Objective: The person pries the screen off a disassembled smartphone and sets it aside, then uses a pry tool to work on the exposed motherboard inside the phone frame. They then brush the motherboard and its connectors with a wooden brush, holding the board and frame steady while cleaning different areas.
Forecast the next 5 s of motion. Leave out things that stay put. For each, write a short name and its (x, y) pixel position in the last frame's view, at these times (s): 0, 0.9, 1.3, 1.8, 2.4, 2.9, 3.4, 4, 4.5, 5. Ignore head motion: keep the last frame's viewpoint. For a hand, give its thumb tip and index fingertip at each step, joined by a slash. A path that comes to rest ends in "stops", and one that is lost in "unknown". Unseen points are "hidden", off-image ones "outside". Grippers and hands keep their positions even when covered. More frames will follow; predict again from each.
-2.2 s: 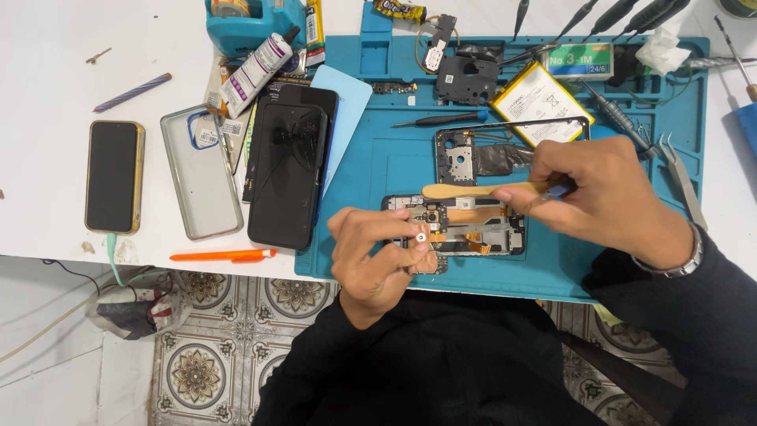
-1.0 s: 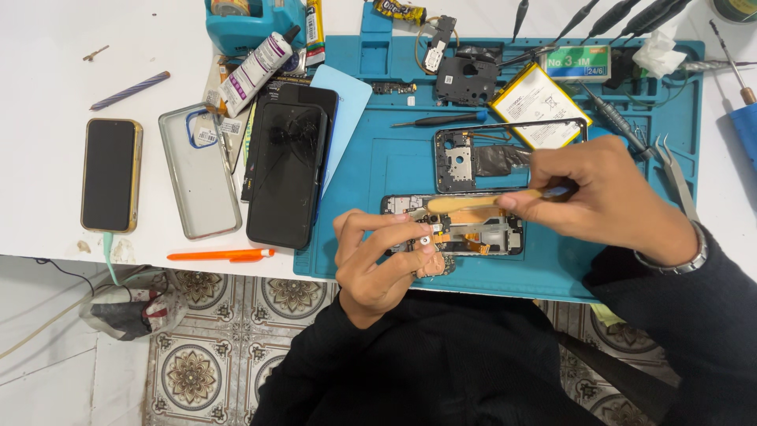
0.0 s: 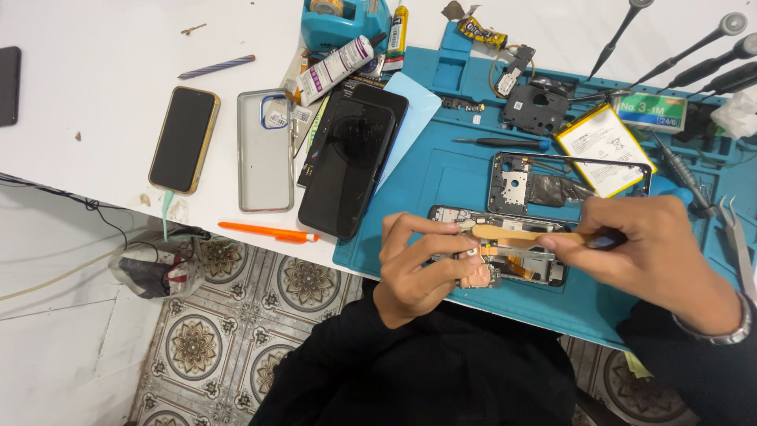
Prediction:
wooden toothbrush: (535, 237) (524, 233) (519, 274) (508, 367) (487, 389) (480, 241) (452, 250) (499, 206) outside (551, 334)
phone motherboard with copper shield: (472, 254) (466, 256) (446, 242) (433, 241) (418, 231) (420, 215) (431, 232) (423, 228) (431, 228) (428, 225)
blue-handled pry tool: (603, 240) (600, 259) hidden hidden hidden (564, 263) (524, 252) (583, 228) outside outside
left hand: (480, 261)/(475, 261) (477, 256)/(464, 259) (461, 249)/(442, 245) (452, 246)/(427, 242) (444, 224)/(415, 217) (428, 230)/(403, 182) (444, 246)/(420, 187) (439, 239)/(427, 197) (443, 239)/(431, 199) (440, 234)/(427, 194)
right hand: (552, 246)/(593, 249) (583, 246)/(569, 211) (594, 380)/(601, 368) (535, 389)/(532, 369) (498, 378)/(492, 336) (530, 262)/(546, 227) (485, 260)/(521, 251) (528, 215)/(553, 223) outside outside

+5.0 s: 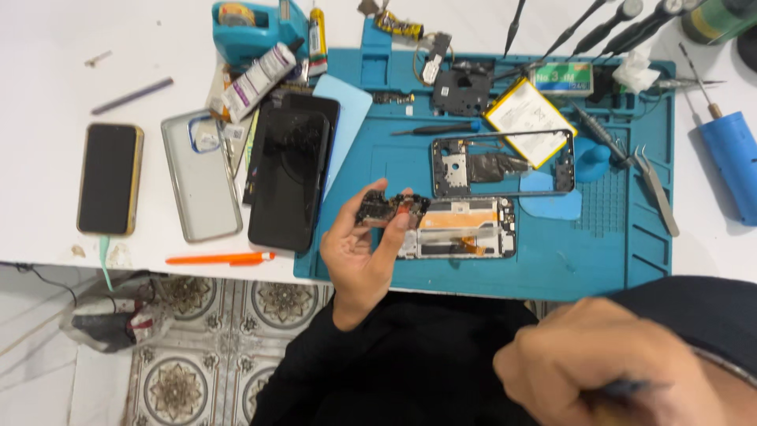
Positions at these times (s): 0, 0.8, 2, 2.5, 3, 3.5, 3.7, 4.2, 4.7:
wooden toothbrush: (518, 284) (435, 196) (424, 207) (375, 230) (346, 199) (430, 198) (431, 193) (392, 205) (397, 197)
phone motherboard with copper shield: (392, 209) (375, 202) (407, 237) (375, 242) (378, 232) (394, 238) (393, 243) (393, 245) (398, 239)
blue-handled pry tool: (621, 388) (502, 194) (472, 205) (423, 201) (396, 190) (485, 198) (482, 194) (431, 210) (437, 206)
left hand: (404, 216)/(384, 179) (392, 213)/(369, 178) (407, 249)/(409, 236) (372, 259)/(361, 216) (379, 246)/(361, 200) (401, 248)/(376, 203) (410, 268)/(378, 208) (411, 277)/(381, 216) (417, 261)/(386, 211)
right hand: (546, 411)/(611, 407) (462, 211)/(498, 223) (428, 242)/(434, 242) (399, 238)/(400, 227) (377, 211)/(369, 201) (461, 211)/(471, 208) (457, 211)/(462, 202) (423, 222)/(421, 207) (433, 215)/(432, 198)

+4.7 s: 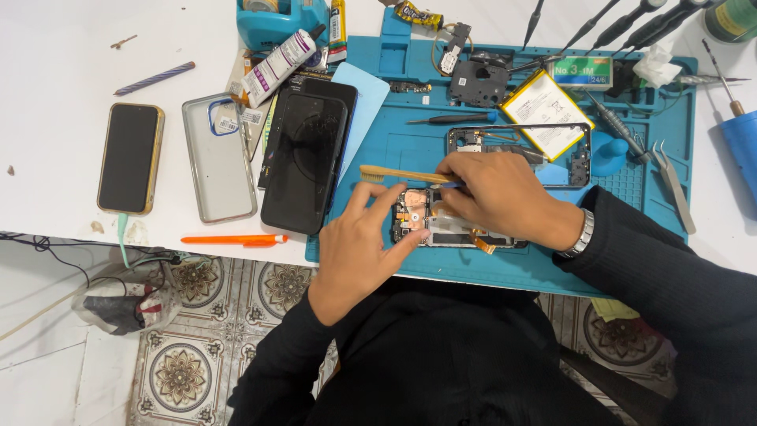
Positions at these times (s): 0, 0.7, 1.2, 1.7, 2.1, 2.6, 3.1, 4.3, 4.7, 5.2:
wooden toothbrush: (412, 175) (403, 181) (403, 186) (409, 185) (412, 181) (407, 180) (411, 192) (417, 200) stops
left hand: (429, 236)/(400, 187) (414, 219)/(396, 187) (415, 223)/(393, 198) (410, 212)/(397, 187) (410, 213)/(399, 184) (413, 217)/(396, 183) (417, 222)/(397, 182) (421, 218)/(407, 193) (418, 218)/(404, 203) (420, 222)/(404, 204)
right hand: (446, 194)/(446, 177) (433, 205)/(422, 187) (443, 204)/(420, 179) (437, 203)/(422, 181) (438, 197)/(437, 179) (438, 195)/(439, 177) (442, 206)/(440, 186) (444, 219)/(444, 199) stops

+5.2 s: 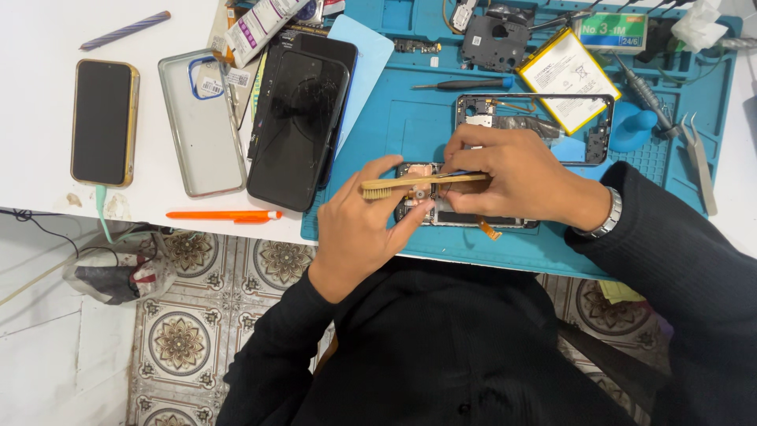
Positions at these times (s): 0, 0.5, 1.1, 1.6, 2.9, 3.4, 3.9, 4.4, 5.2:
wooden toothbrush: (426, 180) (427, 181) (428, 176) (431, 171) (440, 173) (438, 187) (441, 175) (444, 243) (444, 234)
blue-handled pry tool: (464, 174) (464, 173) (469, 166) (475, 165) (481, 167) (474, 178) (485, 169) (475, 226) (467, 213)
left hand: (430, 206)/(412, 186) (433, 214)/(425, 185) (434, 214)/(429, 187) (439, 215)/(434, 188) (439, 216)/(432, 194) (441, 220)/(433, 193) (435, 222)/(427, 201) (434, 218)/(420, 204) (439, 220)/(428, 196)
right hand: (452, 200)/(451, 179) (452, 199)/(449, 181) (459, 188)/(455, 175) (461, 184)/(458, 172) (462, 188)/(460, 172) (466, 198)/(455, 185) (468, 191)/(463, 176) (462, 236)/(454, 212) (465, 233)/(446, 189)

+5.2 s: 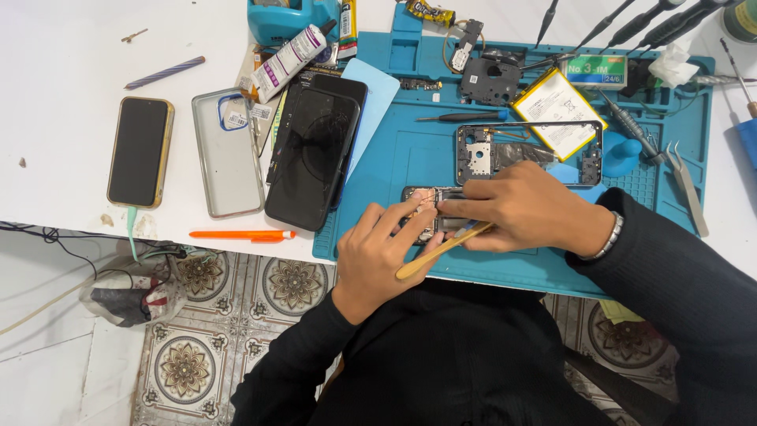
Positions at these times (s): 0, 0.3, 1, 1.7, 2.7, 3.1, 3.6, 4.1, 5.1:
wooden toothbrush: (445, 247) (444, 247) (446, 245) (456, 258) (459, 252) (453, 246) (435, 268) (444, 267) (486, 218)
phone motherboard with copper shield: (420, 208) (420, 209) (420, 209) (427, 219) (428, 215) (429, 218) (427, 217) (428, 218) (418, 225)
blue-handled pry tool: (466, 228) (466, 228) (467, 226) (472, 237) (482, 232) (479, 231) (450, 250) (459, 252) hidden
left hand: (439, 234)/(428, 211) (439, 234)/(430, 211) (441, 238)/(434, 215) (445, 250)/(441, 225) (443, 257)/(445, 213) (443, 245)/(434, 211) (439, 251)/(429, 218) (441, 249)/(437, 214) (429, 248)/(420, 218)
right hand: (464, 247)/(446, 206) (460, 244)/(440, 205) (461, 245)/(446, 207) (465, 255)/(454, 220) (479, 254)/(466, 216) (475, 247)/(454, 214) (458, 264)/(448, 209) (464, 267)/(451, 218) (479, 207)/(470, 190)

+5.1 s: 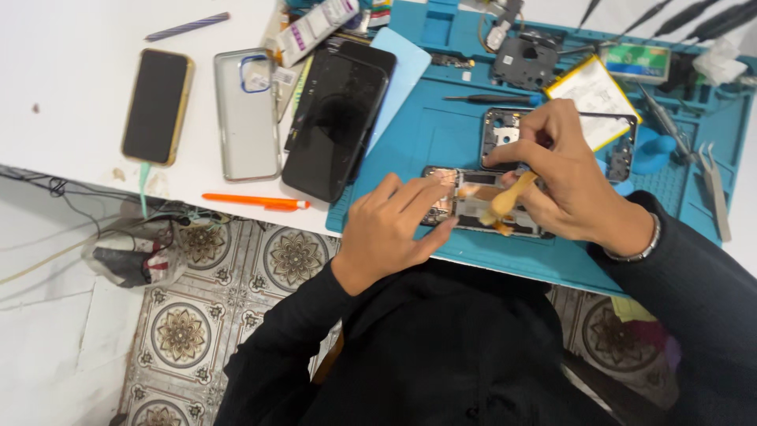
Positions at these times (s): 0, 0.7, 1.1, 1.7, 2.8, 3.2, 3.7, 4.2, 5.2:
wooden toothbrush: (511, 193) (541, 201) (540, 209) (640, 173) (550, 245) (552, 246) (558, 249) (579, 252) hidden
phone motherboard with copper shield: (440, 195) (439, 195) (439, 194) (441, 192) (443, 189) (446, 189) (451, 185) stops
blue-handled pry tool: hidden hidden hidden hidden (505, 234) (506, 233) (523, 245) (531, 240) hidden
left hand: (449, 220)/(444, 189) (450, 221)/(445, 190) (449, 219)/(444, 188) (452, 218)/(450, 192) (444, 216)/(451, 200) (455, 223)/(459, 204) (457, 216)/(458, 203) (456, 214)/(455, 201) (455, 211)/(461, 198)
right hand: (505, 181)/(497, 164) (487, 212)/(476, 192) (492, 224)/(482, 202) (535, 159)/(525, 149) (516, 219)/(469, 205) (517, 218)/(470, 201) (516, 240)/(484, 215) (510, 226)/(496, 204) outside/(487, 395)

